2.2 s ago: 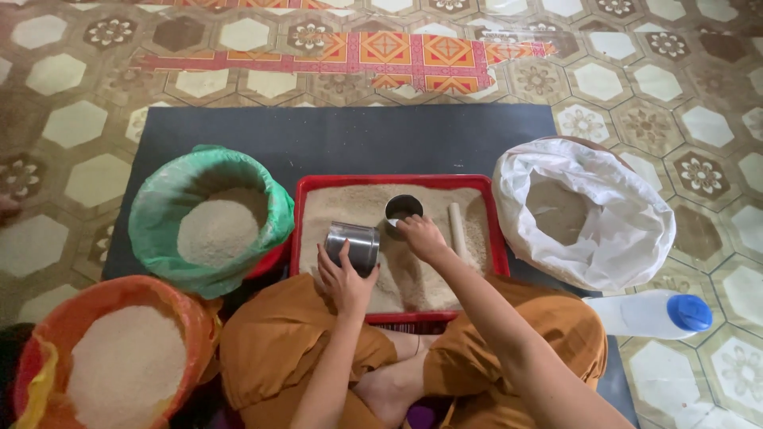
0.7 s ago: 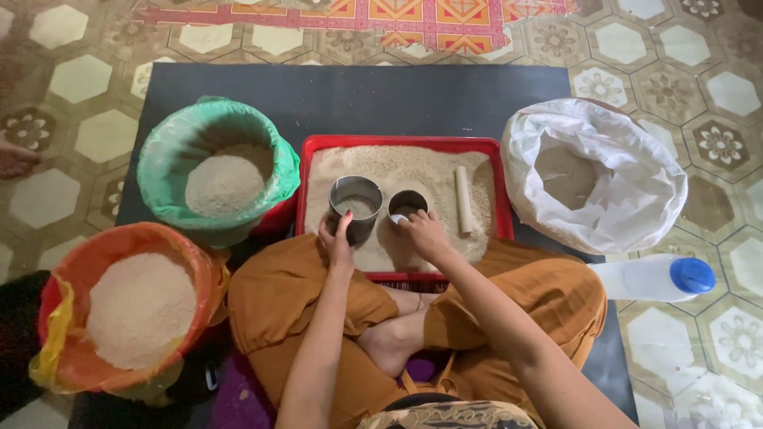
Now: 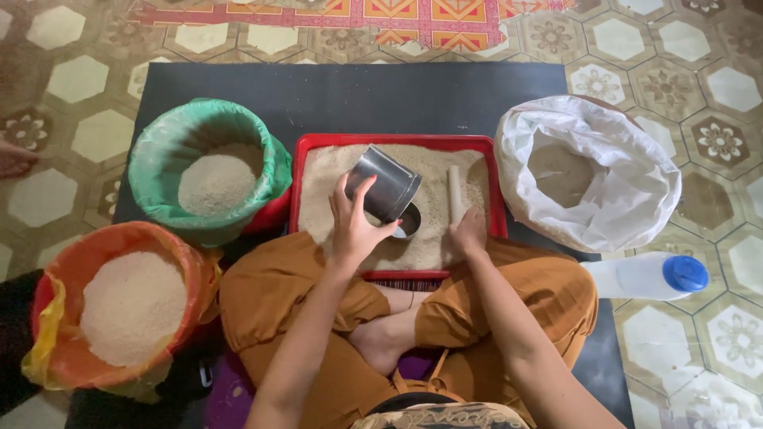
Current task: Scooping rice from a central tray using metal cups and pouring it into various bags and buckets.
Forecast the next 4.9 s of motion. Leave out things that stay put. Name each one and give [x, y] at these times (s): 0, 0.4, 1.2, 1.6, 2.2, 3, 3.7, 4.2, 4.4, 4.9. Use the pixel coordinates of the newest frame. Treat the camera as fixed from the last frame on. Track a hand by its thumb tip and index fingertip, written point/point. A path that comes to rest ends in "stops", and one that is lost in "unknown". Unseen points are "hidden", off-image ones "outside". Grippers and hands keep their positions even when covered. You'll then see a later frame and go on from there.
large dark steel cup: [383, 185] [390, 169] [342, 195] [339, 199] [339, 199] [339, 199] [339, 199] [351, 201] [346, 201] [375, 211]
small shiny steel cup: [405, 222] [405, 222] [405, 222] [402, 214] [367, 195] [224, 162] [398, 203] [419, 231] [440, 213] [423, 219]
cream cylindrical rod: [455, 197] [455, 205] [405, 209] [420, 196] [446, 204] [447, 207] [454, 197] [464, 204] stops
left hand: [396, 222]/[375, 178] [397, 211]/[379, 165] [365, 218]/[337, 188] [396, 238]/[387, 218] [377, 208]/[349, 200] [182, 155]/[210, 150] [403, 219]/[383, 215] [379, 232]/[364, 200] [368, 226]/[339, 191] [396, 236]/[359, 201]
right hand: [451, 224]/[467, 215] [441, 227]/[459, 223] [412, 232]/[424, 224] [422, 218]/[436, 214] [443, 230]/[458, 219] [447, 237]/[461, 222] [450, 214]/[458, 197] [419, 256]/[420, 250] [434, 234]/[432, 231] [432, 222]/[429, 217]

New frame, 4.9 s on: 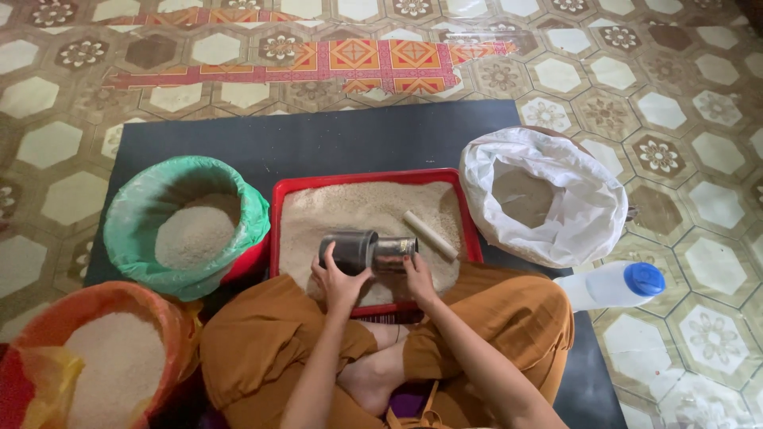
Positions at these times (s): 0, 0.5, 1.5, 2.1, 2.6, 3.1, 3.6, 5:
large dark steel cup: [348, 250] [337, 236] [350, 233] [318, 241] [315, 241] [311, 250] stops
small shiny steel cup: [396, 254] [387, 255] [385, 255] [383, 258] [383, 258] [383, 258] [373, 253] [201, 247]
cream cylindrical rod: [429, 235] [429, 235] [429, 235] [424, 231] [382, 257] [412, 240] [413, 253] [413, 253]
left hand: [372, 272]/[334, 242] [354, 252]/[307, 237] [370, 263]/[342, 230] [343, 259]/[314, 232] [330, 251]/[312, 236] [398, 264]/[375, 230] [397, 259]/[373, 233] [153, 266]/[179, 235]
right hand: [406, 256]/[403, 251] [387, 273]/[381, 270] [400, 257]/[401, 248] [430, 247]/[438, 240] [397, 272]/[393, 252] [416, 256]/[418, 232] [426, 289]/[429, 267] [434, 297]/[435, 276]

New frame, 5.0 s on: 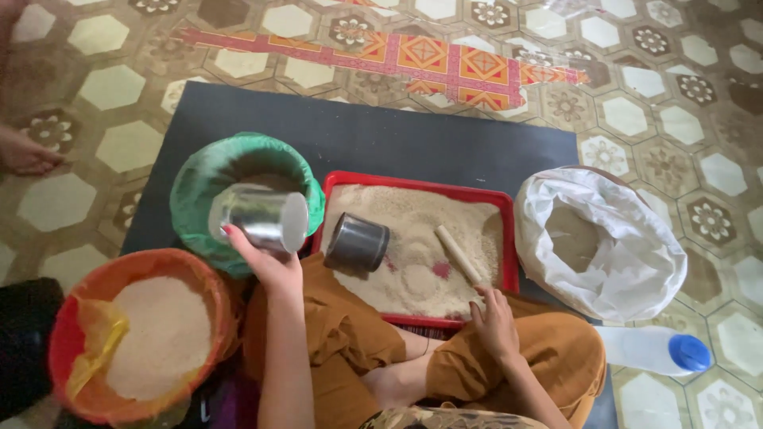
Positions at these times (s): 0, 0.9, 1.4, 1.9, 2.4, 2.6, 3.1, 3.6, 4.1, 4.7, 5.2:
large dark steel cup: [358, 243] [354, 252] [354, 250] [382, 260] [373, 258] [395, 253] [434, 243] [383, 212] [358, 249] stops
small shiny steel cup: [265, 219] [408, 258] [402, 227] [438, 281] [419, 285] [427, 268] [442, 272] [421, 255] [421, 255] [421, 255] [427, 267]
cream cylindrical rod: [459, 256] [459, 256] [459, 256] [459, 256] [459, 256] [459, 256] [459, 256] [452, 242] [448, 243] [469, 275] [469, 275]
left hand: [224, 234]/[245, 204] [377, 281]/[345, 244] [377, 278]/[349, 238] [402, 287]/[377, 245] [380, 272]/[340, 257] [415, 286]/[380, 243] [430, 282]/[435, 241] [403, 241]/[366, 209] [405, 282]/[404, 268] [422, 322]/[424, 317] [435, 304]/[427, 276]
right hand: [473, 307]/[478, 287] [410, 283]/[408, 282] [393, 247]/[395, 244] [439, 282]/[438, 277] [412, 309]/[410, 302] [414, 289]/[412, 287] [427, 284]/[433, 280] [451, 256]/[461, 253] [447, 262]/[455, 250] [477, 269]/[491, 254] [501, 295]/[518, 285]

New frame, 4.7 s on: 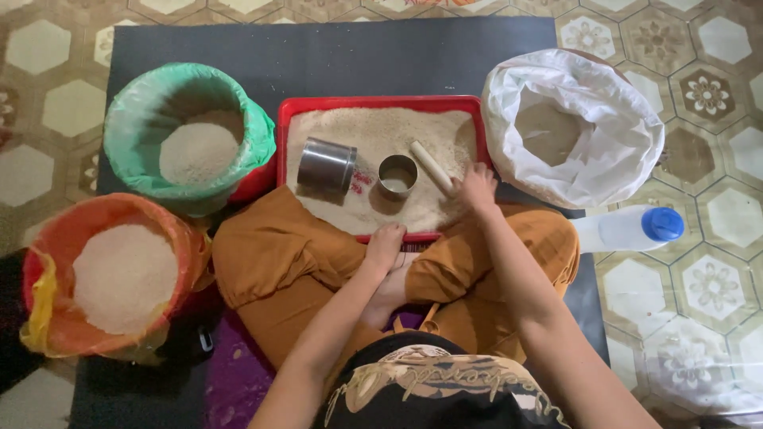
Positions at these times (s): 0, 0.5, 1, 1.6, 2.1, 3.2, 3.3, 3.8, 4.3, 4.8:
large dark steel cup: [327, 166] [327, 166] [327, 166] [327, 166] [327, 166] [347, 183] [344, 181] [378, 159] [380, 159] [387, 152]
small shiny steel cup: [397, 176] [395, 182] [351, 184] [179, 154] [398, 201] [408, 207] [394, 209] [404, 179] stops
left hand: [401, 239]/[402, 233] [406, 216]/[393, 189] [370, 190]/[343, 193] [126, 148]/[161, 142] [410, 222]/[391, 213] [350, 194]/[315, 190] [350, 190]/[312, 187] [396, 193]/[370, 145] [396, 195]/[371, 150] [400, 188]/[380, 142]
right hand: [451, 180]/[464, 164] [482, 207]/[500, 195] [464, 210]/[496, 205] [466, 209]/[498, 195] [416, 236]/[418, 196] [410, 232]/[405, 227] [401, 233]/[395, 228] [428, 195]/[430, 187] [431, 193]/[440, 179] [432, 193]/[442, 183]

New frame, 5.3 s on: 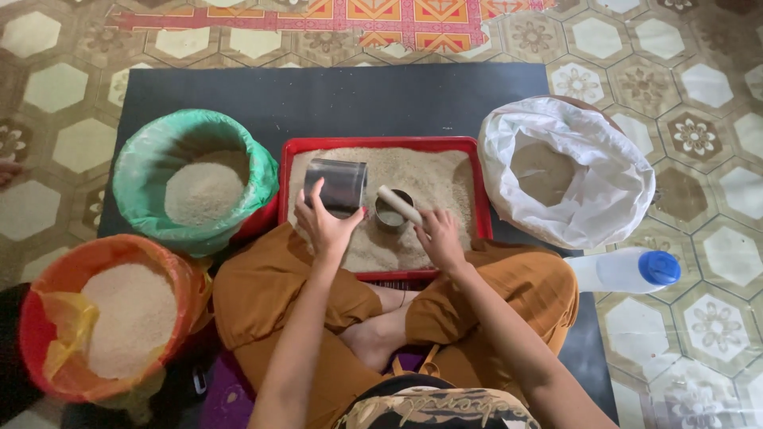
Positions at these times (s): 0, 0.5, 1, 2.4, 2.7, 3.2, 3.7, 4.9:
large dark steel cup: [335, 185] [313, 208] [313, 208] [313, 208] [313, 208] [326, 206] [347, 205] [385, 190]
small shiny steel cup: [393, 210] [394, 211] [361, 211] [349, 211] [395, 241] [435, 210] [418, 208] hidden
cream cylindrical rod: [403, 207] [461, 199] [443, 210] [429, 202] [432, 198] [432, 198] [432, 198] [442, 198]
left hand: [363, 213]/[322, 178] [391, 236]/[386, 214] [376, 224]/[350, 219] [354, 216]/[336, 209] [394, 262]/[391, 245] [352, 229]/[324, 193] [360, 216]/[319, 191] [393, 227]/[388, 188]
right hand: [415, 227]/[418, 213] [462, 216]/[474, 210] [439, 233]/[453, 225] [423, 225]/[432, 204] [400, 266]/[393, 249] [423, 219]/[431, 225] [421, 215]/[419, 223] [445, 216]/[456, 207]

